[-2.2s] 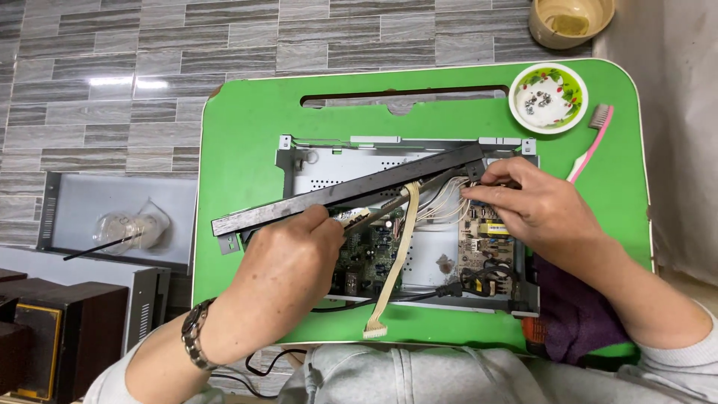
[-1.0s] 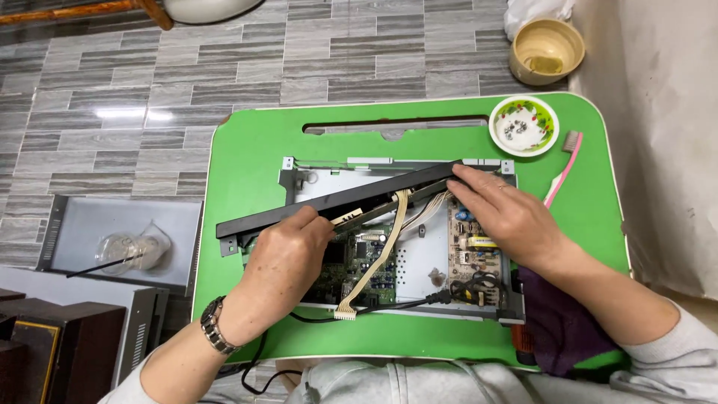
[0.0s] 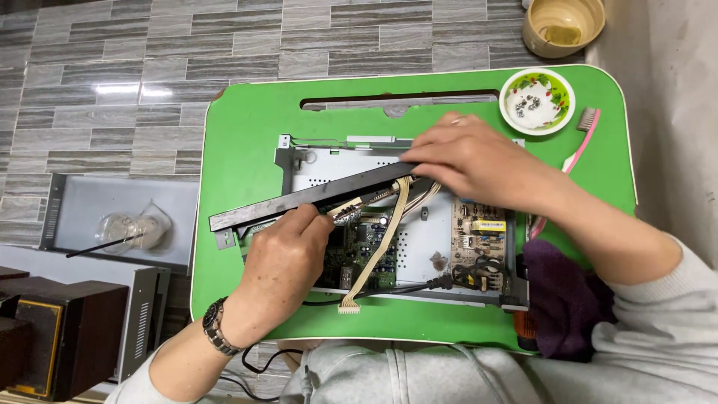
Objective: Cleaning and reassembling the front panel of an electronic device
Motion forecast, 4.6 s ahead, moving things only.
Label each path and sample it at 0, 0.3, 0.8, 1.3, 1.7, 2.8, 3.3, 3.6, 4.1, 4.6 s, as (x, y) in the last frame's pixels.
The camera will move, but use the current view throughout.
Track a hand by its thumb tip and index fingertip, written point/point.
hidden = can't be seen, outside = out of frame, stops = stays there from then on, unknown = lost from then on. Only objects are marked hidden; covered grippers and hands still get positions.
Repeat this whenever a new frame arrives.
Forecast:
black front panel with circuit board: (340, 189) (338, 183) (346, 158) (367, 146) (367, 146) (365, 149) (351, 155) (355, 152) (359, 151) (370, 153)
left hand: (322, 220)/(323, 233) (319, 218)/(320, 231) (326, 210)/(336, 213) (337, 179)/(335, 183) (337, 163)/(334, 174) (335, 153)/(332, 170) (310, 155)/(317, 135) (305, 164)/(324, 138) (326, 159)/(330, 167) (335, 152)/(332, 170)
right hand: (416, 170)/(405, 159) (401, 169)/(391, 158) (430, 151)/(421, 128) (438, 144)/(432, 131) (438, 144)/(429, 134) (388, 171)/(385, 162) (378, 160)/(390, 169) (379, 158)/(393, 167) (378, 160)/(392, 164) (400, 168)/(414, 158)

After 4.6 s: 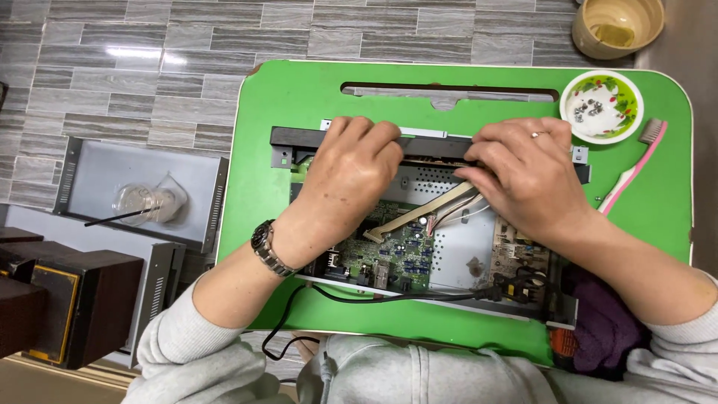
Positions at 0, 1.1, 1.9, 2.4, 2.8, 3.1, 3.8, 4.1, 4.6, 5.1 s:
black front panel with circuit board: (424, 148) (414, 151) (418, 135) (431, 149) (432, 150) (433, 147) (434, 147) (438, 148) (448, 150) (450, 153)
left hand: (388, 144)/(383, 164) (391, 164)/(373, 154) (378, 159)/(371, 133) (393, 170)/(397, 158) (389, 169)/(396, 135) (370, 162)/(367, 162) (393, 174)/(391, 149) (401, 180)/(402, 141) (511, 153)/(501, 162) (483, 170)/(482, 162)
right hand: (452, 167)/(471, 158) (580, 176)/(566, 112) (562, 161)/(584, 92) (546, 173)/(570, 91) (545, 166)/(563, 103) (564, 168)/(578, 99) (549, 162)/(587, 94) (547, 170)/(584, 104) (551, 174)/(584, 106) (550, 179)/(589, 111)

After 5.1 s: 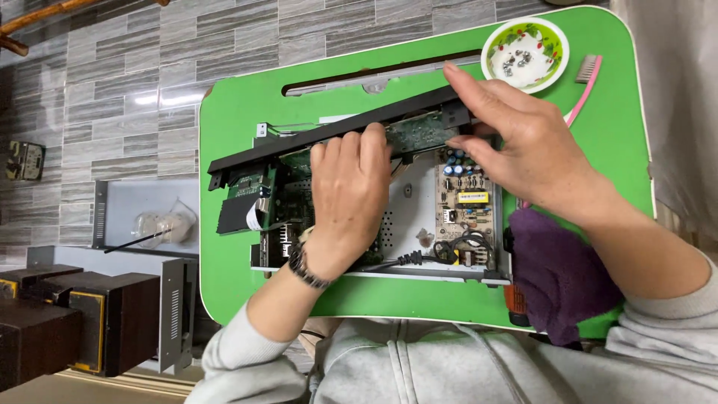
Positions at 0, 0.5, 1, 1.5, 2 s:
black front panel with circuit board: (342, 135) (339, 134) (333, 132) (332, 132) (327, 133)
left hand: (383, 144)/(376, 137) (375, 141)/(364, 157) (387, 134)/(367, 148) (393, 128)/(368, 142) (395, 127)/(366, 134)
right hand: (452, 141)/(449, 69) (457, 134)/(448, 66) (455, 129)/(445, 68) (459, 120)/(448, 77) (453, 123)/(448, 90)

